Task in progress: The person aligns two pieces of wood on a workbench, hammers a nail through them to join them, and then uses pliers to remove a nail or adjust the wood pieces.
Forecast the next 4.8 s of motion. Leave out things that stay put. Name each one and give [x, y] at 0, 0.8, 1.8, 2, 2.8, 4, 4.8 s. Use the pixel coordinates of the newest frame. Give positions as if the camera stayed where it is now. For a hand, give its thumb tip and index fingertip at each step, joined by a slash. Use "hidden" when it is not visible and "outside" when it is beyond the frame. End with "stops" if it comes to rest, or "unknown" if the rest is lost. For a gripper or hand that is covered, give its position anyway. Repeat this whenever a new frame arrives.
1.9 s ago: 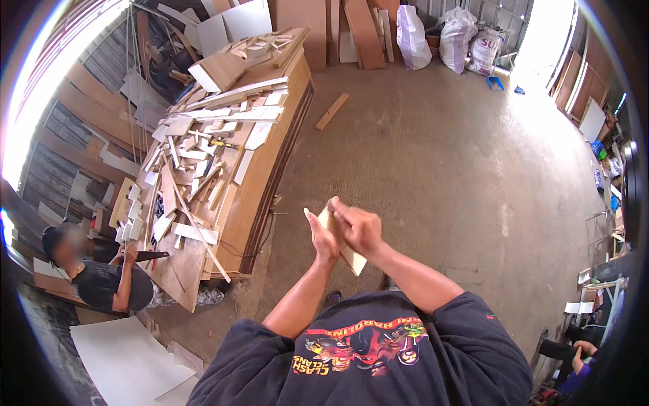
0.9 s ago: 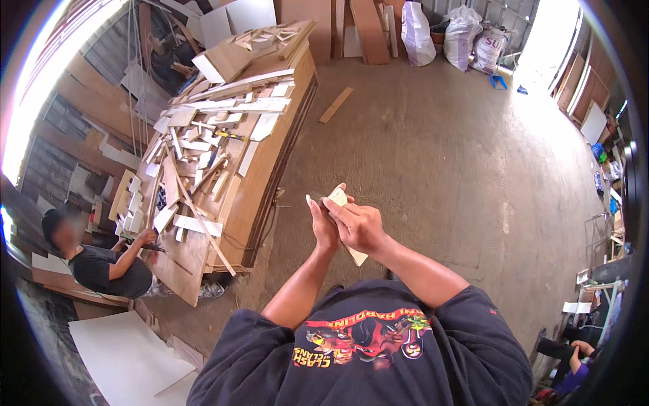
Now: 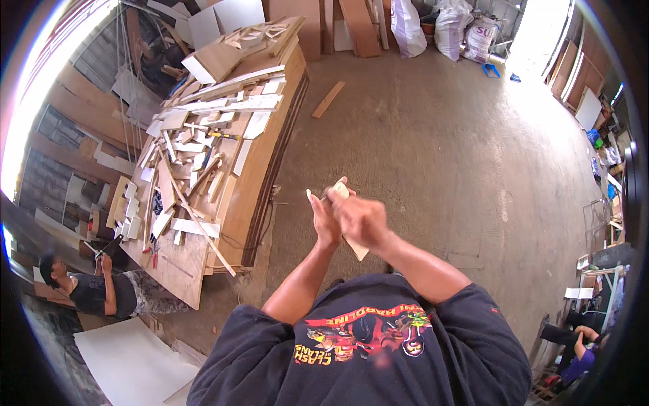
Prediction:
light wooden slat with a notched end: [347, 223] [323, 230] [261, 295] [249, 315] [167, 329] [138, 293] [137, 278]
folded brown sandpaper: [330, 194] [306, 201] [241, 283] [229, 308] [150, 316] [125, 279] [120, 263]
left hand: [307, 196]/[343, 180] [274, 212]/[320, 185] [223, 282]/[255, 257] [213, 303]/[245, 281] [151, 318]/[159, 314] [126, 283]/[134, 279] [124, 265]/[134, 260]
right hand: [340, 202]/[334, 188] [317, 210]/[310, 197] [249, 294]/[243, 283] [238, 316]/[232, 306] [155, 321]/[151, 314] [128, 283]/[125, 278] [122, 267]/[120, 262]

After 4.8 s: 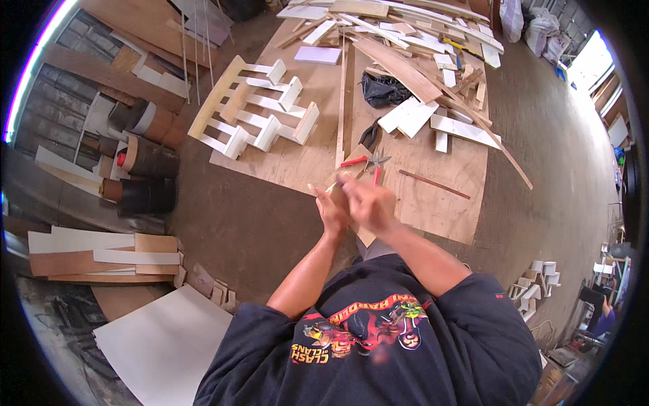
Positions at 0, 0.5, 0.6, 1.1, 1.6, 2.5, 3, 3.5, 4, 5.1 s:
light wooden slat with a notched end: [353, 215] [348, 189] [348, 190] [329, 183] [316, 173] [315, 176] [319, 175] stops
folded brown sandpaper: [341, 182] [335, 158] [337, 153] [340, 144] [331, 140] [314, 144] [318, 145] [334, 144] [325, 147] [328, 148]
left hand: [314, 190]/[331, 180] [318, 157]/[352, 158] [320, 155]/[351, 157] [317, 144]/[341, 152] [313, 139]/[333, 146] [313, 138]/[331, 145] [318, 138]/[336, 146] [320, 136]/[336, 146] [322, 133]/[342, 147] [325, 136]/[344, 154]
right hand: [350, 189]/[345, 178] [342, 165]/[338, 154] [344, 160]/[341, 150] [337, 152]/[339, 143] [322, 149]/[326, 139] [319, 148]/[323, 137] [328, 154]/[329, 143] [332, 155]/[335, 143] stops

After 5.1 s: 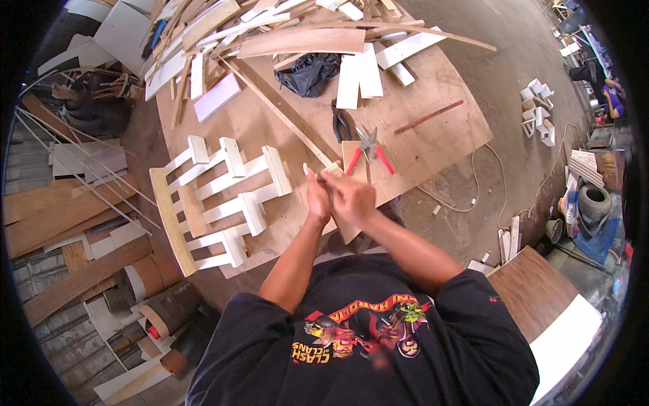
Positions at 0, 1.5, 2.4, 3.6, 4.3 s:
light wooden slat with a notched end: [340, 205] [338, 208] [336, 196] [339, 201] [315, 200]
folded brown sandpaper: [321, 179] [321, 179] [364, 148] [379, 146] [402, 154]
left hand: [304, 169]/[333, 166] [302, 174]/[325, 166] [342, 198]/[342, 191] [345, 206]/[344, 199] [316, 199]/[310, 186]
right hand: [335, 183]/[328, 169] [337, 181]/[329, 170] [366, 151]/[371, 133] [382, 147]/[379, 134] [347, 182]/[365, 162]

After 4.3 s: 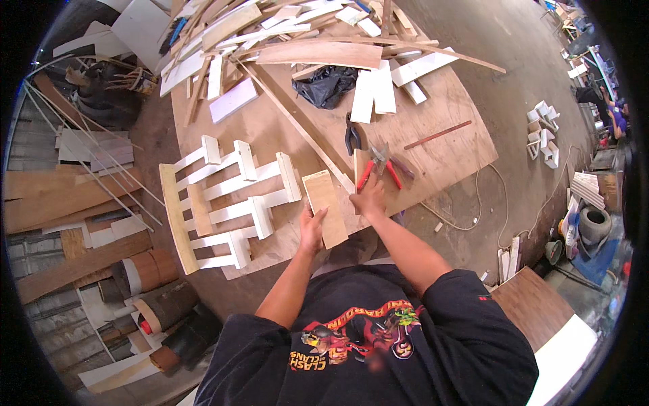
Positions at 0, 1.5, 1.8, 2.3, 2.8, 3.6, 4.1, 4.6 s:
light wooden slat with a notched end: [324, 208] [340, 308] [345, 322] [331, 312] [332, 311] [320, 306] [347, 292] [347, 239]
light wooden slat: [362, 175] [367, 341] [368, 357] [350, 346] [349, 340] [351, 332] [384, 319] [409, 253]
left hand: [326, 207]/[320, 194] [348, 320]/[332, 278] [355, 330]/[338, 296] [340, 315]/[319, 281] [336, 297]/[322, 264] [337, 287]/[327, 255] [367, 275]/[358, 243] [366, 222]/[349, 204]
right hand: [356, 193]/[374, 175] [385, 322]/[374, 294] [384, 332]/[371, 313] [369, 325]/[352, 303] [359, 314]/[344, 281] [362, 309]/[347, 270] [395, 297]/[378, 258] [413, 231]/[402, 223]

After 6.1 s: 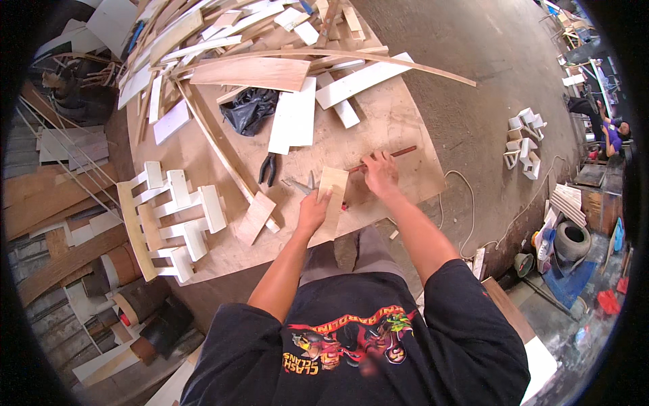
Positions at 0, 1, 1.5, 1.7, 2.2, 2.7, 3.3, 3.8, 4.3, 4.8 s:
light wooden slat: [329, 203] [398, 171] [410, 147] [411, 139] [416, 136] stops
rusty red hacksaw blade: [383, 159] [427, 132] [425, 108] [438, 102] [440, 125] [439, 128] [436, 129] [434, 125] stops
left hand: [330, 189]/[324, 196] [407, 163]/[399, 162] [416, 141]/[406, 133] [415, 134]/[406, 124] [420, 129]/[413, 119] [420, 131]/[413, 123] [420, 130]/[413, 126] [419, 129]/[412, 124] [419, 130]/[413, 132] [418, 132]/[412, 125]
right hand: [367, 169]/[365, 160] [411, 147]/[415, 144] [414, 127]/[417, 125] [428, 118]/[427, 120] [434, 146]/[435, 126] [433, 148]/[432, 126] [433, 153]/[430, 129] [431, 147]/[429, 124] [427, 143]/[427, 127] [427, 143]/[427, 124]

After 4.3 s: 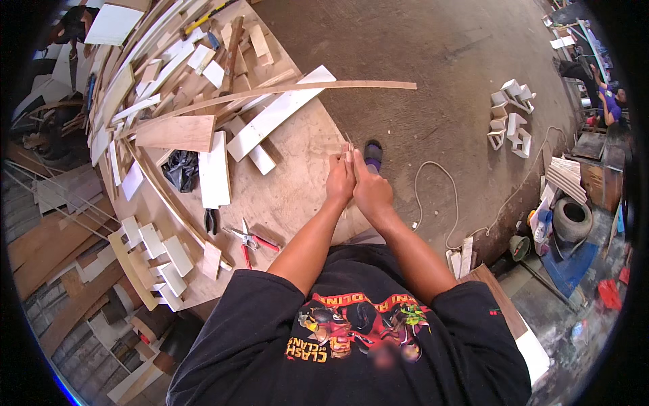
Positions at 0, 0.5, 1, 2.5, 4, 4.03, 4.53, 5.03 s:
rusty red hacksaw blade: [355, 158] [353, 155] [356, 160] [354, 162] [365, 148] [363, 150] [359, 156] [358, 162]
right hand: [357, 172]/[357, 151] [357, 171]/[356, 148] [360, 178]/[358, 154] [358, 174]/[355, 152] [370, 168]/[370, 146] [371, 168]/[370, 145] [369, 177]/[363, 150] [365, 181]/[364, 154]

